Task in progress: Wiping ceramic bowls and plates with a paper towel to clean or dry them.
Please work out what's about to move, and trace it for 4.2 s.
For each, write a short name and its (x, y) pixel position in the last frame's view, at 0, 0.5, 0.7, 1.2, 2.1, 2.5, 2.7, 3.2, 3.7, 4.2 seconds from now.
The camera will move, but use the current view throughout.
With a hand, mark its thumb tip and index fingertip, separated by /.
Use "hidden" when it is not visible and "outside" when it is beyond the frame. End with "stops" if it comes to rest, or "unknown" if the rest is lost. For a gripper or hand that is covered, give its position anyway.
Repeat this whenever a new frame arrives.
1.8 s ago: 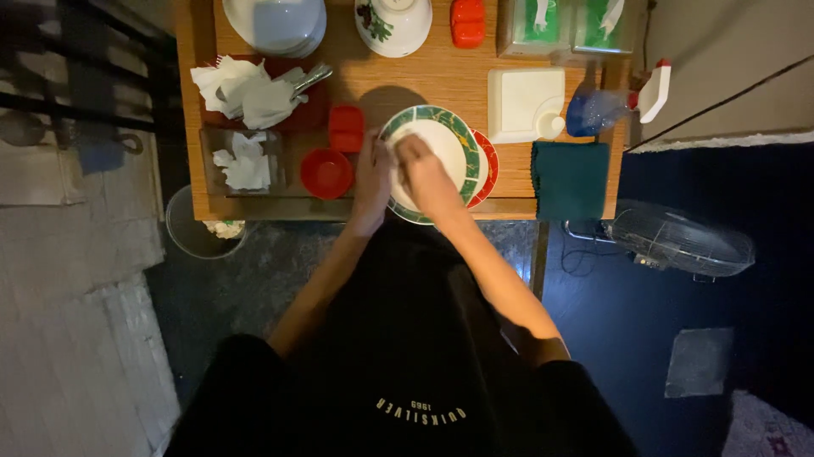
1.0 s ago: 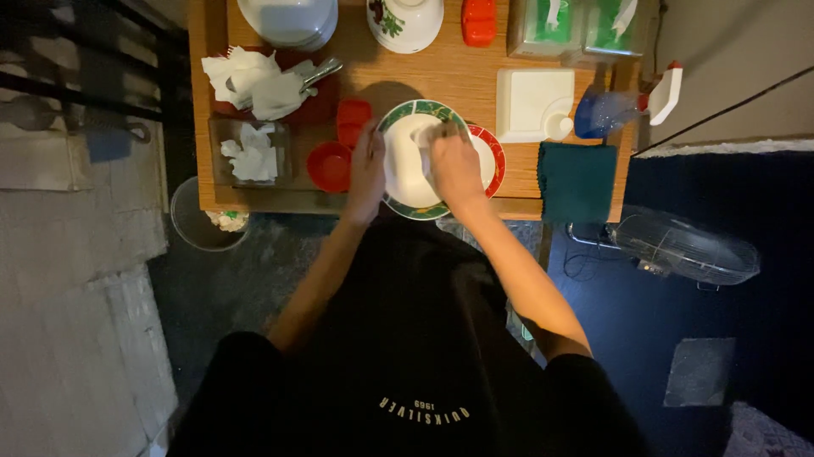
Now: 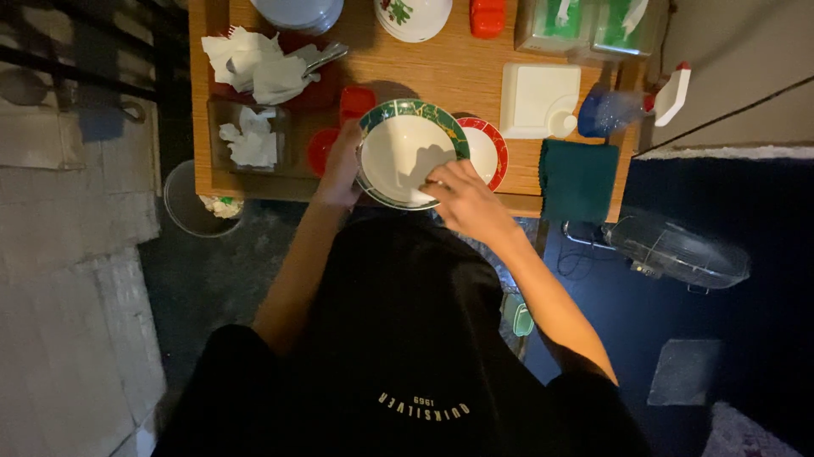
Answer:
green-rimmed white bowl: (412, 154) (397, 150) (380, 104) (279, 17) outside outside outside stops
red-rimmed white bowl: (477, 152) (477, 152) (477, 152) (477, 152) (477, 152) (477, 152) (477, 152) (477, 152) (487, 162) (484, 169)
crumpled white paper towel: (430, 185) (444, 135) (440, 77) outside outside outside outside (447, 143) (482, 185) (495, 182)
left hand: (356, 127)/(366, 120) (332, 114)/(349, 112) (328, 127)/(315, 100) (233, 6)/(220, 28) outside outside (253, 11)/outside (390, 124)/(382, 119) (432, 161)/(419, 162) (422, 162)/(417, 160)
right hand: (422, 202)/(423, 191) (422, 170)/(433, 146) (413, 115)/(425, 94) outside outside outside (306, 4)/outside (436, 146)/(448, 131) (475, 189)/(491, 178) (482, 185)/(493, 178)

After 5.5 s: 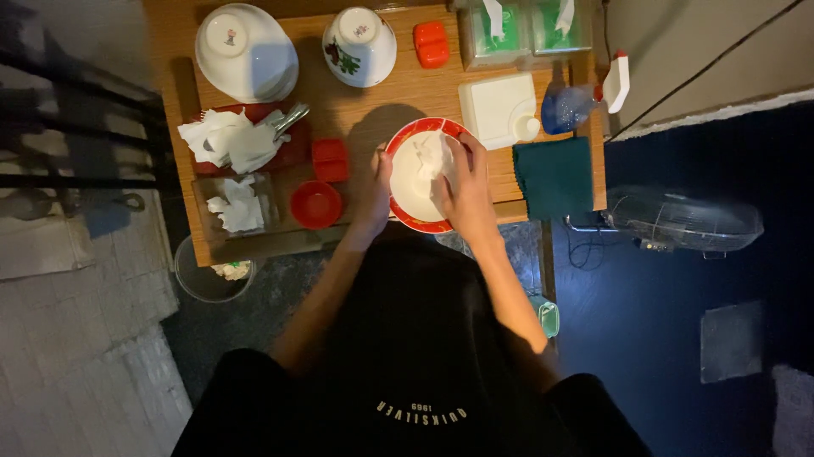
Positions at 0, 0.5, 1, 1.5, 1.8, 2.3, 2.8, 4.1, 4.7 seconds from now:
red-rimmed white bowl: (432, 175) (434, 180) (429, 168) (420, 167) (424, 169) (420, 172) (423, 174) (396, 150) (400, 148)
crumpled white paper towel: (432, 155) (415, 178) (407, 173) (397, 168) (397, 160) (393, 159) (396, 162) (403, 162) (397, 151)
left hand: (384, 153)/(399, 145) (391, 155)/(398, 146) (375, 149)/(384, 138) (370, 150)/(381, 136) (375, 155)/(384, 139) (371, 155)/(387, 141) (374, 149)/(391, 136) (343, 132)/(356, 132) (347, 131)/(360, 130)
right hand: (441, 176)/(446, 138) (415, 193)/(418, 190) (405, 199)/(405, 185) (401, 202)/(393, 184) (393, 196)/(391, 162) (389, 208)/(392, 160) (381, 214)/(391, 175) (388, 198)/(401, 160) (393, 177)/(396, 142)

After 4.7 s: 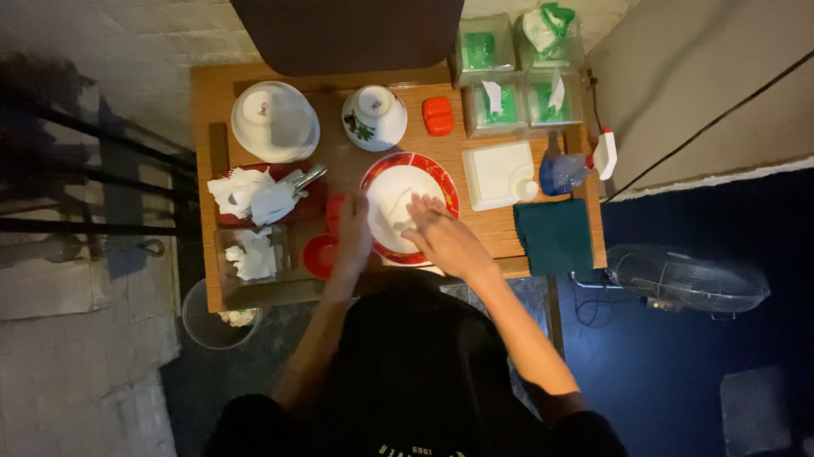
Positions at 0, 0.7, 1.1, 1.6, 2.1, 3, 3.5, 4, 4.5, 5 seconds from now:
red-rimmed white bowl: (408, 208) (423, 212) (404, 222) (408, 223) (409, 216) (409, 221) (414, 225) (414, 227) (400, 218) (398, 216)
crumpled white paper towel: (406, 212) (396, 201) (409, 215) (413, 224) (407, 241) (379, 219) (383, 224) (385, 220) (400, 250) (409, 227)
left hand: (361, 194)/(373, 193) (376, 193)/(387, 182) (356, 207)/(368, 203) (362, 204)/(377, 199) (359, 207)/(369, 198) (358, 205)/(368, 197) (368, 207)/(374, 196) (367, 208)/(375, 196) (354, 207)/(359, 195) (351, 204)/(358, 195)
right hand: (402, 236)/(405, 204) (387, 242)/(391, 199) (398, 257)/(411, 205) (390, 266)/(418, 214) (390, 291)/(396, 237) (379, 264)/(379, 215) (382, 259)/(384, 217) (378, 258)/(383, 211) (392, 282)/(393, 252) (393, 266)/(413, 223)

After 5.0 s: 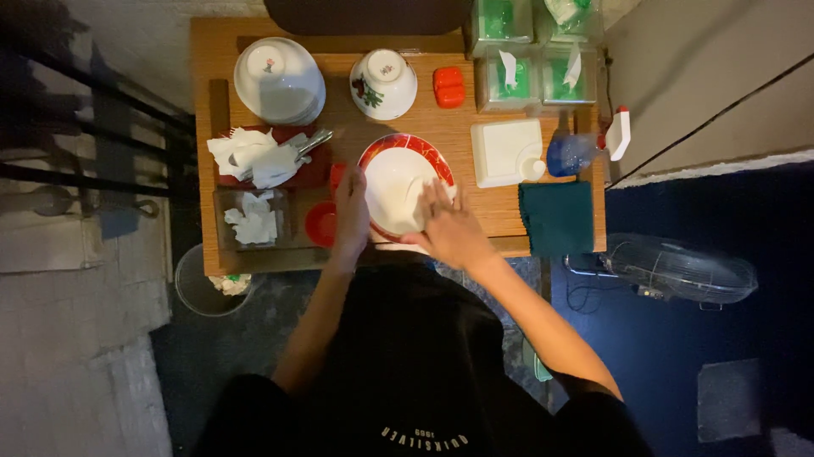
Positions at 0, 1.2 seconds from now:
red-rimmed white bowl: (406, 188) (343, 210)
crumpled white paper towel: (418, 199) (368, 215)
left hand: (359, 173)/(365, 164) (283, 207)/(284, 190)
right hand: (401, 239)/(422, 196) (359, 248)/(354, 245)

